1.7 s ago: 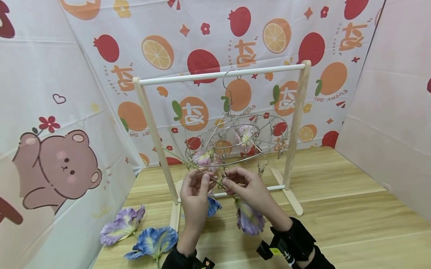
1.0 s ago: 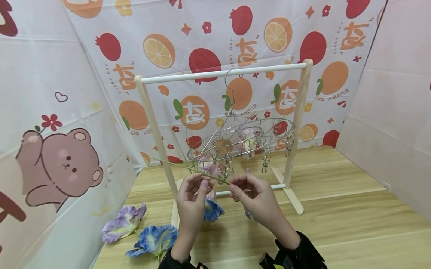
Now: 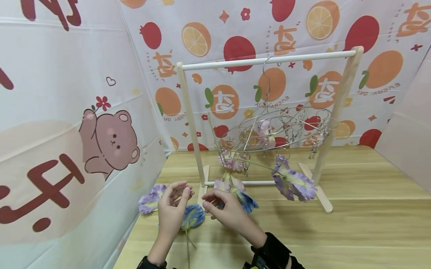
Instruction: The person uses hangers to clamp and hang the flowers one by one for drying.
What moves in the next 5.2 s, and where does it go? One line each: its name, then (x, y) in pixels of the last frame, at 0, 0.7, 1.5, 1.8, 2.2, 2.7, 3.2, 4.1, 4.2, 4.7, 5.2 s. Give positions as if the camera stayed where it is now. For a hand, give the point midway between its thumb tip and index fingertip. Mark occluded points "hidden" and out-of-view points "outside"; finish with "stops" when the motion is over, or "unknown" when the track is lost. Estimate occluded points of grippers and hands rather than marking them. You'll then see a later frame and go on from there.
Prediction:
blue artificial flower: (192, 217) (192, 217) (184, 218) (183, 220) (174, 211) (170, 199) (182, 193) (208, 217) (212, 219) (228, 223) (252, 222)
left hand: (185, 189) (181, 225) (183, 252) (182, 250) (180, 239) (183, 221) (190, 202) (202, 195) (204, 194) (212, 187) (217, 182)
right hand: (200, 205) (183, 242) (187, 267) (190, 265) (191, 255) (189, 231) (195, 200) (204, 196) (204, 196) (208, 196) (223, 200)

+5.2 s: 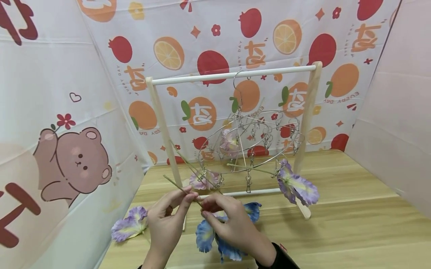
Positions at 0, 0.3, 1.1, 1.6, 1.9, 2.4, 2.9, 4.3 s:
blue artificial flower: (215, 238) (231, 240) (250, 233) (245, 228) (244, 228) (241, 226) (231, 228) (238, 235)
left hand: (190, 196) (202, 196) (224, 197) (220, 196) (221, 197) (217, 200) (199, 200) (210, 199)
right hand: (197, 215) (210, 214) (296, 188) (311, 132) (301, 130) (292, 144) (277, 157) (281, 157)

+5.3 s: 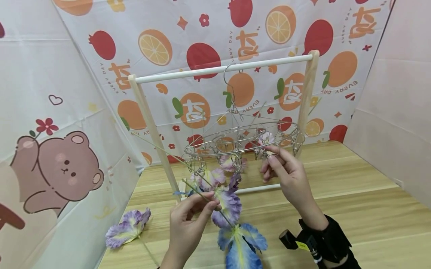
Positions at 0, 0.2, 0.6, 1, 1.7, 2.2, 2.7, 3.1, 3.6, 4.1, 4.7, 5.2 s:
blue artificial flower: (240, 244) (242, 243) (242, 235) (244, 224) (243, 220) (242, 218) (244, 209) (240, 213) (254, 203) stops
round metal clip hanger: (243, 140) (241, 139) (236, 142) stops
left hand: (212, 203) (213, 202) (214, 192) (215, 184) (213, 177) (210, 173) (213, 172) (213, 181) (203, 193) (183, 204) (154, 221) (148, 243)
right hand: (266, 154) (260, 160) (246, 168) (239, 176) (225, 179) (224, 175) (229, 173) (239, 179) (227, 197) (196, 211) (161, 242) (147, 263)

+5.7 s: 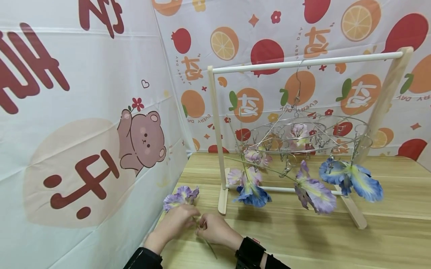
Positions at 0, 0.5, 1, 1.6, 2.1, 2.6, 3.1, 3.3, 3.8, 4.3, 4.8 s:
purple artificial flower: (181, 198) (183, 198) (186, 193) (189, 181) (209, 186) (217, 205) (233, 222) (240, 226) (263, 232) (284, 233) (291, 228)
left hand: (194, 226) (194, 227) (197, 221) (205, 200) (218, 201) (215, 198) (216, 187) (218, 187) (235, 193) (257, 195) (260, 196)
right hand: (195, 236) (197, 238) (205, 233) (216, 195) (209, 200) (215, 202) (226, 207) (233, 208) (251, 216) (287, 213) (367, 171)

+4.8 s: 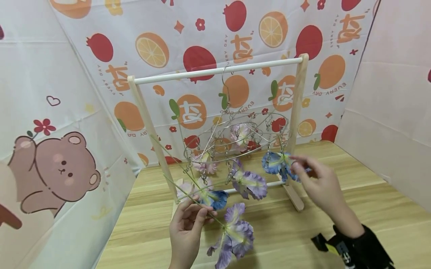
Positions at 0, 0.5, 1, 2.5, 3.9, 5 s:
purple artificial flower: (233, 235) (228, 236) (213, 234) (223, 251) (237, 222) hidden
left hand: (200, 208) (195, 211) (174, 210) (201, 216) (214, 191) unknown
right hand: (291, 164) (293, 132) (278, 145) (272, 160) (242, 174) unknown

